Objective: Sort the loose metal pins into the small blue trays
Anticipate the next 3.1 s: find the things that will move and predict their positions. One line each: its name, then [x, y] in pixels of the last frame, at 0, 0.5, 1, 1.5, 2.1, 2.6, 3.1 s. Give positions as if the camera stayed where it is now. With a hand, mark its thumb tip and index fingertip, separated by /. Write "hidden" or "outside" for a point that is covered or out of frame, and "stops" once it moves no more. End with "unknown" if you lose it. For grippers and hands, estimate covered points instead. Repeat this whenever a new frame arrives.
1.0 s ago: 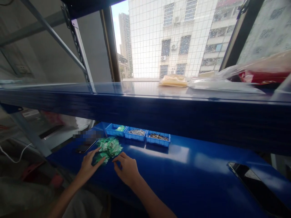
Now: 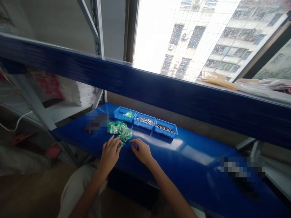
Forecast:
left hand: [121, 146]/[122, 145] [130, 139]/[131, 139] [133, 142]/[131, 143] [131, 141]/[131, 141] [133, 143]/[131, 140] [126, 142]/[132, 141] [130, 139]/[131, 142]
right hand: [133, 147]/[130, 143] [132, 144]/[132, 140] [137, 137]/[136, 136] [135, 139]/[135, 135] [134, 144]/[135, 142] [135, 144]/[136, 149] [138, 142]/[137, 139]

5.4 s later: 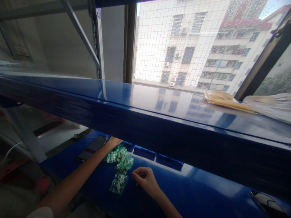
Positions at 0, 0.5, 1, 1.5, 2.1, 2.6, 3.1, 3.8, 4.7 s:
small green plastic packet of pins: [119, 183] [119, 183] [119, 183] [126, 183] [145, 174] [148, 173] [153, 180] [144, 180] [154, 177]
right hand: [132, 173]/[130, 177] [131, 173]/[131, 178] [137, 167]/[136, 170] [143, 172]/[142, 172] [151, 166]/[145, 164] [151, 168]/[148, 162] [161, 174]/[161, 168] [151, 180]/[149, 174] [160, 181]/[159, 182]

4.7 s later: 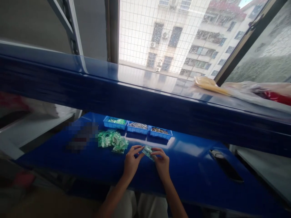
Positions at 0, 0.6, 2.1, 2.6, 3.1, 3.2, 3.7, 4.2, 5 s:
left hand: [145, 152]/[145, 146] [145, 153]/[142, 150] [139, 153]/[139, 151] unknown
right hand: [152, 155]/[152, 156] [149, 154]/[150, 150] [150, 158]/[149, 156] [150, 157]/[148, 156] [150, 157]/[149, 155] [150, 157]/[149, 156] [148, 159]/[146, 158] stops

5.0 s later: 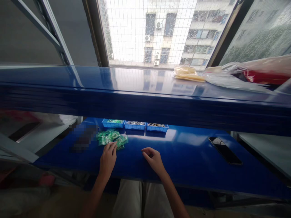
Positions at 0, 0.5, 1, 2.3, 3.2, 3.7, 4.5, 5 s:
small green plastic packet of pins: [112, 145] [138, 154] [138, 154] [143, 151] [144, 150] [124, 132] hidden hidden
left hand: [117, 147]/[118, 142] [136, 158]/[142, 154] [139, 161]/[143, 158] [142, 153]/[142, 149] [140, 150]/[140, 153] [122, 134]/[122, 135] [119, 120]/[119, 121] [128, 142]/[128, 138]
right hand: [144, 153]/[141, 152] [144, 149]/[142, 145] [143, 153]/[142, 146] [147, 153]/[146, 153] [146, 150]/[146, 146] [145, 150]/[143, 148] [145, 149]/[142, 150] [145, 151]/[142, 152]

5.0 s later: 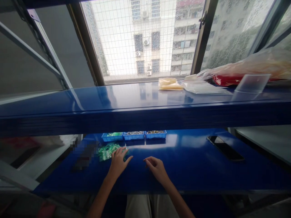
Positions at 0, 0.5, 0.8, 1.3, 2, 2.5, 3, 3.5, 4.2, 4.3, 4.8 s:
small green plastic packet of pins: [124, 151] [123, 155] [137, 157] [144, 155] [144, 156] [146, 157] [147, 158] [148, 161] hidden hidden hidden
left hand: [129, 154]/[129, 149] [126, 158]/[129, 155] [134, 158]/[134, 156] [141, 154]/[140, 153] [144, 160]/[141, 157] [145, 159]/[142, 158] [147, 160]/[144, 157] [147, 163]/[145, 157] [112, 134]/[114, 135] [108, 131]/[110, 130] [109, 132]/[110, 130]
right hand: [146, 160]/[144, 162] [147, 160]/[144, 161] [147, 161]/[145, 157] [147, 160]/[148, 159] [146, 162]/[146, 158] [147, 161]/[147, 157] [149, 161]/[148, 159] [149, 161]/[150, 161] [147, 158]/[145, 160] [148, 158]/[144, 158] [148, 156]/[145, 153]

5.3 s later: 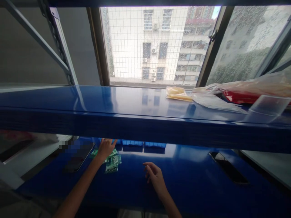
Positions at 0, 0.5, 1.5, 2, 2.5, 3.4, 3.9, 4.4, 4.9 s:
small green plastic packet of pins: [111, 168] [111, 168] [137, 172] [142, 165] [143, 165] [143, 169] [138, 171] [140, 172] [141, 172]
right hand: [147, 166]/[142, 165] [145, 168]/[141, 168] [139, 176]/[140, 169] [145, 169]/[145, 165] [147, 166]/[144, 165] [148, 166]/[145, 162] [146, 170]/[144, 165] [147, 171]/[145, 172] [146, 170]/[146, 167]

